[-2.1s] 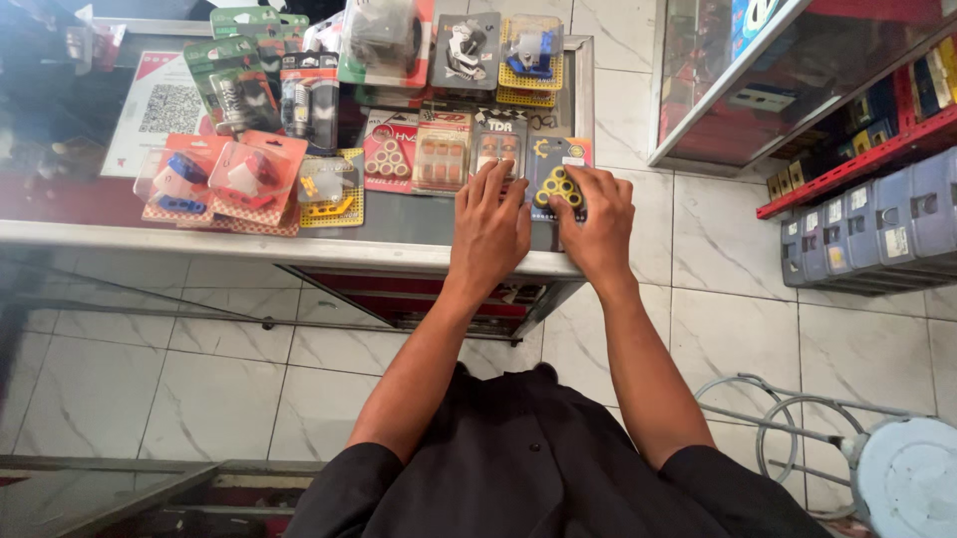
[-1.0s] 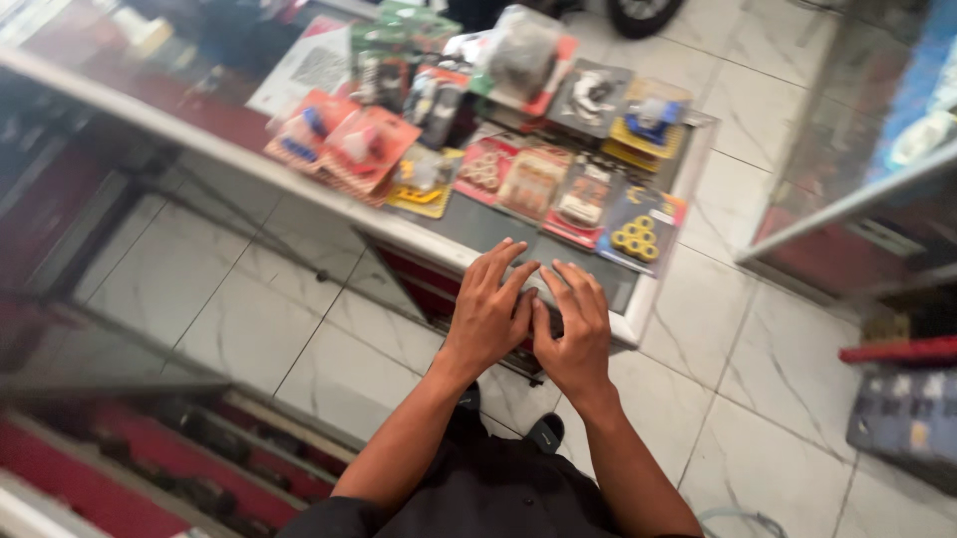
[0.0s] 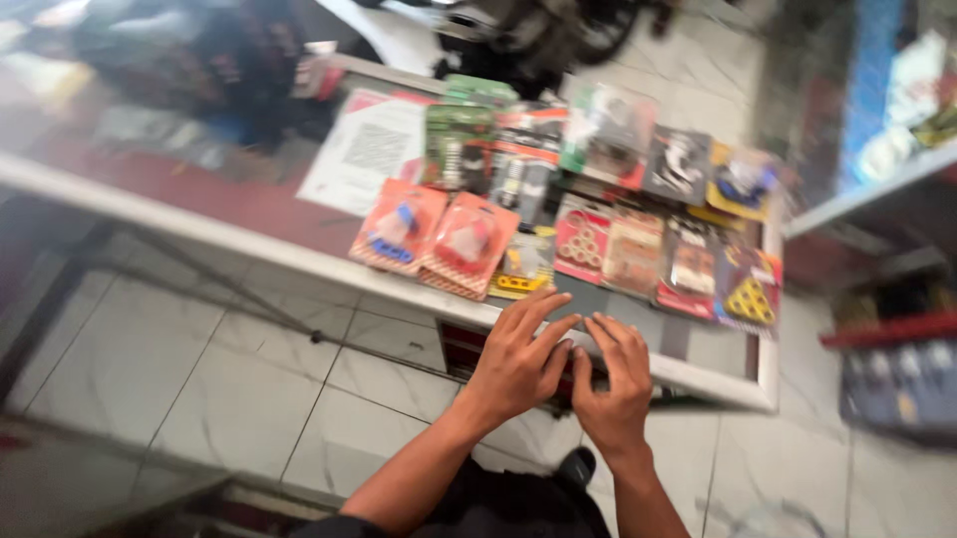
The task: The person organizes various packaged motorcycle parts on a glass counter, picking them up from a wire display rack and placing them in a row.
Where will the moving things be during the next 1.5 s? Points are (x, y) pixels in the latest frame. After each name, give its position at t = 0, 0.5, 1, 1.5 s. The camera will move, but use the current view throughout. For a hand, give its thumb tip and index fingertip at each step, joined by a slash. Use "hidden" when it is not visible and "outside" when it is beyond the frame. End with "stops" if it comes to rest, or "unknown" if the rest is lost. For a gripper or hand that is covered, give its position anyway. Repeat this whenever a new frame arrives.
left hand: (564, 345)/(574, 316) (692, 410)/(713, 381) outside outside
right hand: (580, 347)/(589, 320) (722, 412)/(742, 390) outside outside

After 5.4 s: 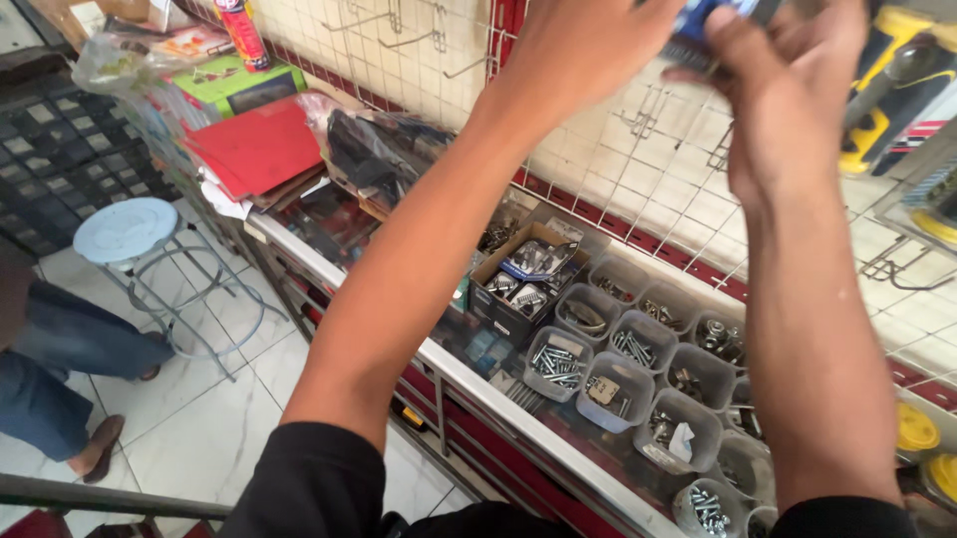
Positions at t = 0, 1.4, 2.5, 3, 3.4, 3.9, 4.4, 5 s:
dark blister pack with blue part: (715, 27) outside outside hidden hidden hidden hidden hidden
right hand: (714, 24)/outside outside unknown

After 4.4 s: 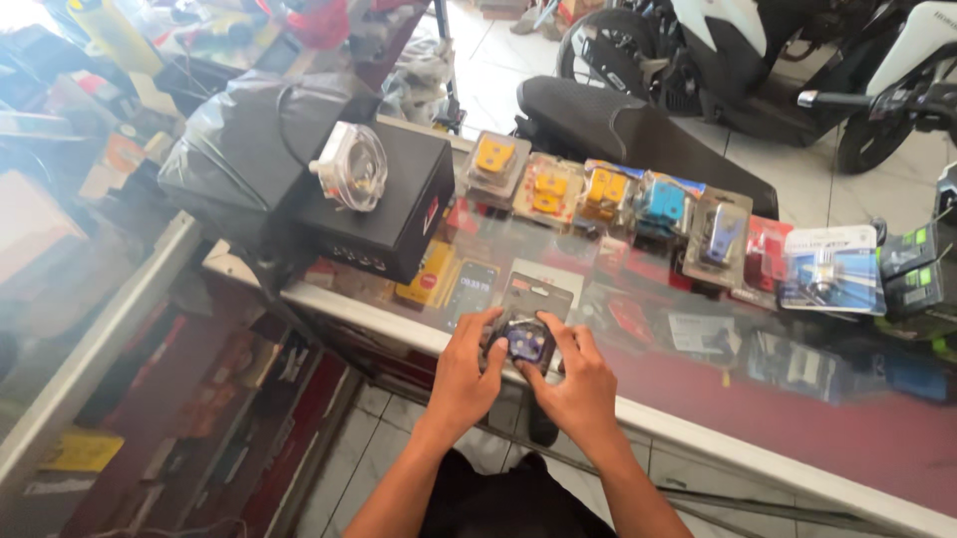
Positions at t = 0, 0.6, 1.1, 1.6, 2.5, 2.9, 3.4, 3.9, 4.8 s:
dark blister pack with blue part: (528, 330) (492, 272) (467, 221) (460, 210) (454, 206) (452, 203) (455, 212) (455, 212) hidden
left hand: (503, 340)/(500, 307) (472, 289)/(462, 249) (452, 248)/(440, 208) (451, 240)/(437, 199) (440, 239)/(437, 201) (432, 239)/(432, 202) (437, 244)/(435, 209) (489, 295)/(497, 276) outside
right hand: (519, 364)/(540, 313) (476, 290)/(494, 245) (452, 235)/(465, 191) (447, 219)/(459, 175) (444, 213)/(458, 170) (442, 211)/(454, 166) (457, 238)/(470, 198) (542, 344)/(555, 326) outside

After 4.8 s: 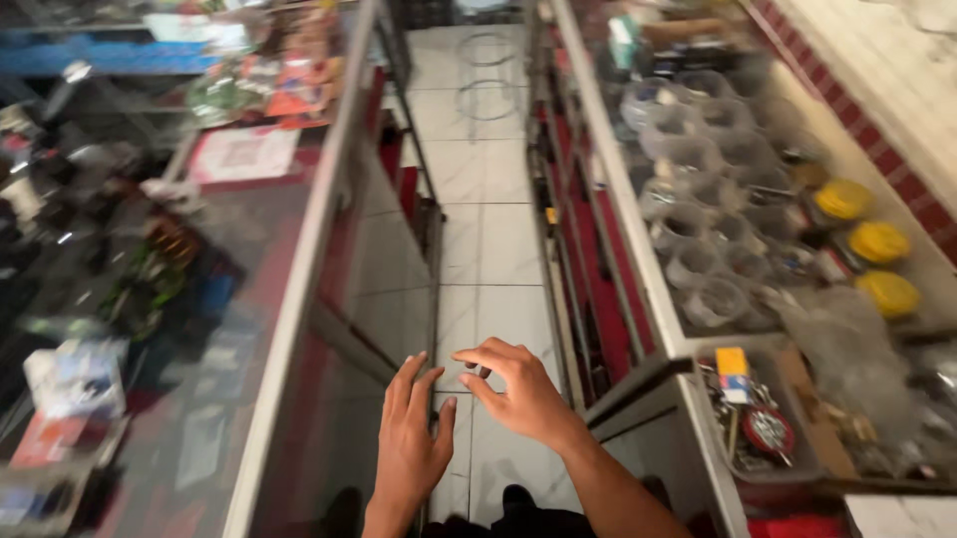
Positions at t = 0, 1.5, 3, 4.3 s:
left hand: (449, 404)/(437, 372) (537, 173)/(538, 154) (666, 5)/outside unknown
right hand: (462, 380)/(454, 358) (565, 154)/(568, 144) (693, 10)/outside outside

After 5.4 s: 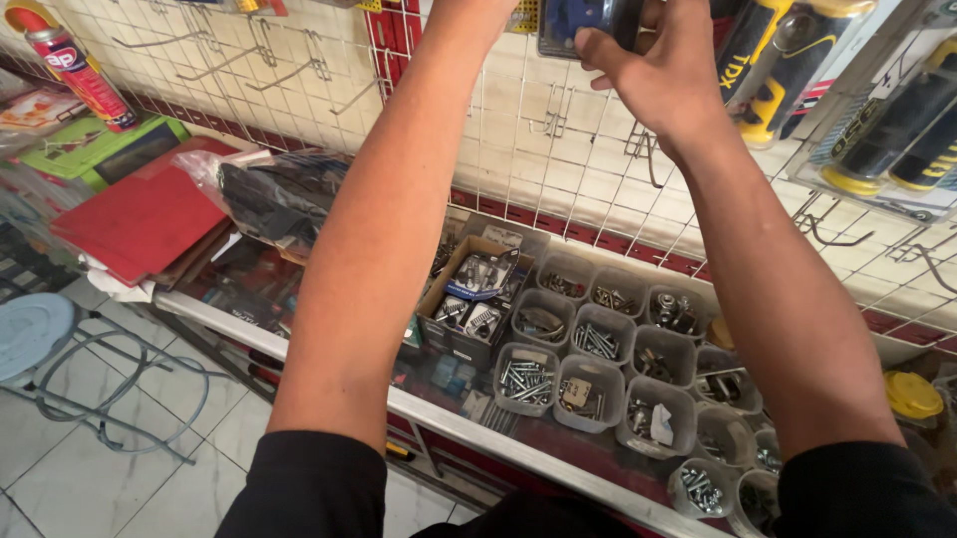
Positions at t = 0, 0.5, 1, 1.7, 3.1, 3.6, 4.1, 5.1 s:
grey blister pack with blue part: (583, 24) (565, 20) (586, 69) (563, 334) outside outside outside hidden
right hand: (585, 37)/outside (583, 20)/outside (580, 112)/(615, 36) (565, 387)/(569, 307) outside outside outside unknown

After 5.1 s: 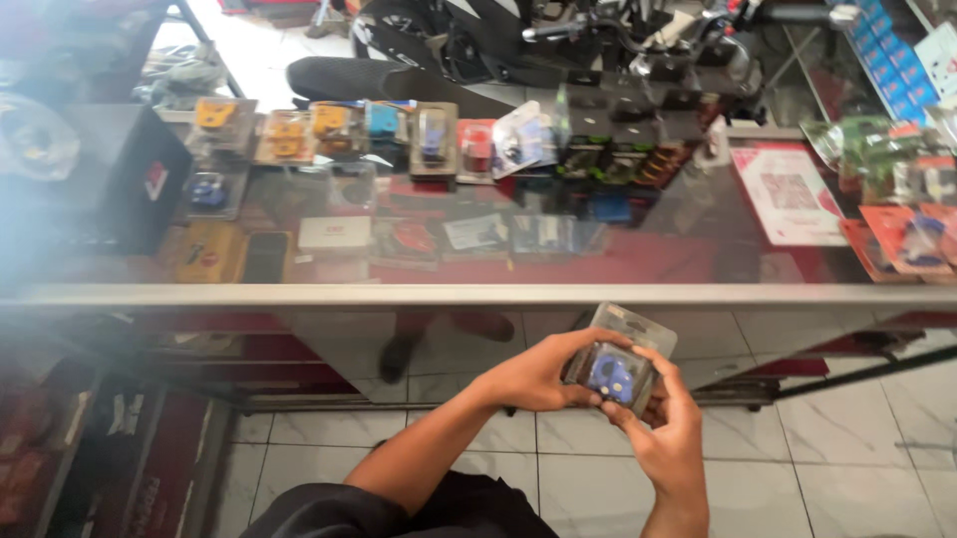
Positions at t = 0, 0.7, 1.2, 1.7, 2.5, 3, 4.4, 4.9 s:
grey blister pack with blue part: (621, 365) (389, 317) (317, 302) (310, 268) (299, 263) (258, 222) (235, 181) (235, 179)
left hand: (598, 406)/(629, 342) (373, 368)/(385, 293) (311, 347)/(306, 269) (312, 310)/(288, 246) (298, 301)/(266, 246) (242, 265)/(198, 220) (261, 238)/(207, 192) (264, 238)/(208, 192)
right hand: (605, 402)/(634, 350) (388, 360)/(406, 298) (324, 341)/(332, 273) (327, 310)/(325, 242) (316, 304)/(315, 241) (274, 258)/(275, 199) (255, 220)/(254, 159) (255, 216)/(257, 155)

